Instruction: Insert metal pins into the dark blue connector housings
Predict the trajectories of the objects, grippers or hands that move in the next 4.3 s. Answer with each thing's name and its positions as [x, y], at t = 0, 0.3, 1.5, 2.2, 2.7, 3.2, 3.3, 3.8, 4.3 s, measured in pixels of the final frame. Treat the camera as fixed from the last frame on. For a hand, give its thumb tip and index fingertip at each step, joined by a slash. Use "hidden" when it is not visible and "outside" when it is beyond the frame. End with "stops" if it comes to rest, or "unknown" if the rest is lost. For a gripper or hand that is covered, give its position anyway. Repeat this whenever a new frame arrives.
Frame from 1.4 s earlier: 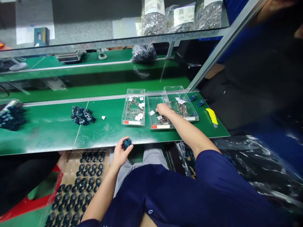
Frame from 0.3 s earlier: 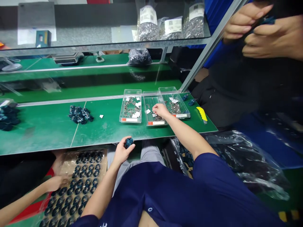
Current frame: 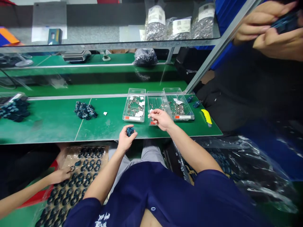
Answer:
dark blue connector housing: [130, 131] [129, 129] [127, 133] [128, 131] [132, 130] [141, 131] [145, 131] [146, 124] [144, 130]
small metal pin: [149, 115] [136, 127] [131, 133] hidden hidden hidden hidden hidden hidden
left hand: [137, 133]/[134, 127] [138, 129]/[132, 125] [131, 135]/[124, 130] [130, 134]/[130, 127] [132, 133]/[132, 126] [142, 134]/[143, 127] [145, 134]/[147, 128] [150, 128]/[148, 121] [148, 133]/[146, 127]
right hand: [148, 114]/[151, 114] [138, 127]/[138, 127] [132, 132]/[132, 133] [132, 133]/[132, 134] [135, 131]/[136, 131] [145, 133]/[146, 130] [148, 133]/[150, 130] [174, 101]/[175, 105] unknown

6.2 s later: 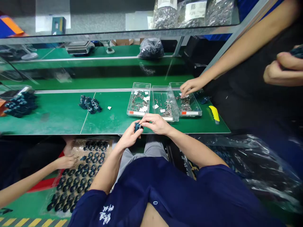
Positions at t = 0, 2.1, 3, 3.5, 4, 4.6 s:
dark blue connector housing: [138, 127] [124, 126] [124, 123] [130, 124] [130, 125] [126, 129]
left hand: [143, 129]/[142, 121] [128, 128]/[127, 124] [131, 123]/[126, 120] [134, 127]/[133, 120] [135, 128]/[133, 122] [131, 129]/[131, 126]
right hand: [142, 124]/[140, 126] [137, 103]/[137, 103] [137, 121]/[136, 123] [137, 123]/[136, 125] [135, 124]/[135, 126] [130, 127]/[130, 128]

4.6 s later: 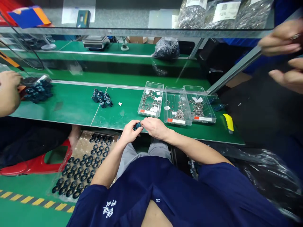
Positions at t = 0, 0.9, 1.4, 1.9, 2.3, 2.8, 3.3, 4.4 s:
dark blue connector housing: [137, 126] [94, 104] hidden hidden hidden hidden hidden hidden
dark blue connector housing: hidden hidden hidden hidden [193, 140] [159, 133] [152, 121] [145, 124]
left hand: [142, 127]/[142, 124] [97, 104]/[93, 102] [97, 116]/[91, 113] [116, 128]/[113, 124] [179, 143]/[179, 130] [162, 140]/[162, 129] [155, 124]/[154, 118] [147, 129]/[147, 118]
right hand: [143, 125]/[142, 126] [155, 125]/[155, 123] unknown

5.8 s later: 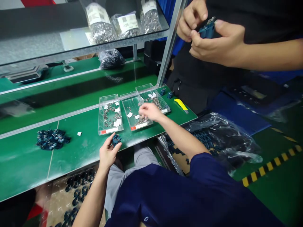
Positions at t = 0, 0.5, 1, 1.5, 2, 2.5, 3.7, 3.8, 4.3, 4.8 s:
dark blue connector housing: [116, 140] [118, 139] [117, 143] [107, 147] [102, 152] [105, 154] [97, 153] [97, 152] [93, 150] [91, 154]
small metal pin: hidden hidden hidden [114, 145] [104, 154] hidden hidden hidden hidden hidden
left hand: [121, 143]/[115, 133] [122, 141]/[117, 134] [124, 142]/[120, 136] [116, 146]/[112, 140] [104, 154]/[103, 148] [105, 155]/[107, 145] [99, 154]/[100, 147] [98, 154]/[99, 147] [102, 146]/[97, 144] [98, 152]/[93, 148]
right hand: [139, 114]/[139, 114] [148, 106]/[147, 105] unknown

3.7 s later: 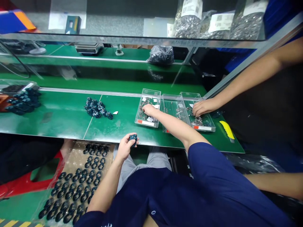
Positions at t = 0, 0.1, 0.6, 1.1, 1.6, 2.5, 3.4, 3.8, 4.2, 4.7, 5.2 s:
dark blue connector housing: [133, 138] [133, 137] [136, 134] [136, 137] [144, 140] [105, 130] hidden hidden hidden hidden hidden
dark blue connector housing: hidden hidden hidden hidden hidden hidden hidden hidden hidden [173, 146] [146, 138]
left hand: [135, 139]/[136, 134] [134, 139]/[135, 133] [145, 135]/[139, 130] [144, 139]/[137, 132] [146, 141]/[145, 132] [108, 131]/[107, 127] [85, 128]/[79, 125] [105, 141]/[101, 138] [121, 141]/[119, 138] [176, 154]/[176, 140] [150, 141]/[144, 134]
right hand: [144, 114]/[144, 114] [146, 113]/[145, 113] [146, 137]/[146, 138] [149, 137]/[148, 139] [152, 139]/[151, 142] [131, 136]/[133, 134] unknown

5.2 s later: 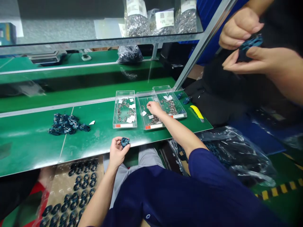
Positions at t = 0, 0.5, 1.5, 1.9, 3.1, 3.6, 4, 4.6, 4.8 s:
dark blue connector housing: [125, 142] [120, 140] [116, 151] [121, 148] [126, 146] [125, 145] stops
left hand: [129, 144]/[122, 139] [126, 140]/[122, 135] [125, 151]/[117, 146] [124, 151]/[122, 144] [129, 148]/[129, 142] [130, 148]/[129, 140] [131, 147]/[128, 139] stops
right hand: [147, 104]/[149, 108] [142, 104]/[145, 109] [127, 150]/[128, 150] [125, 152]/[125, 152] [130, 147]/[130, 146] [132, 146]/[131, 147] stops

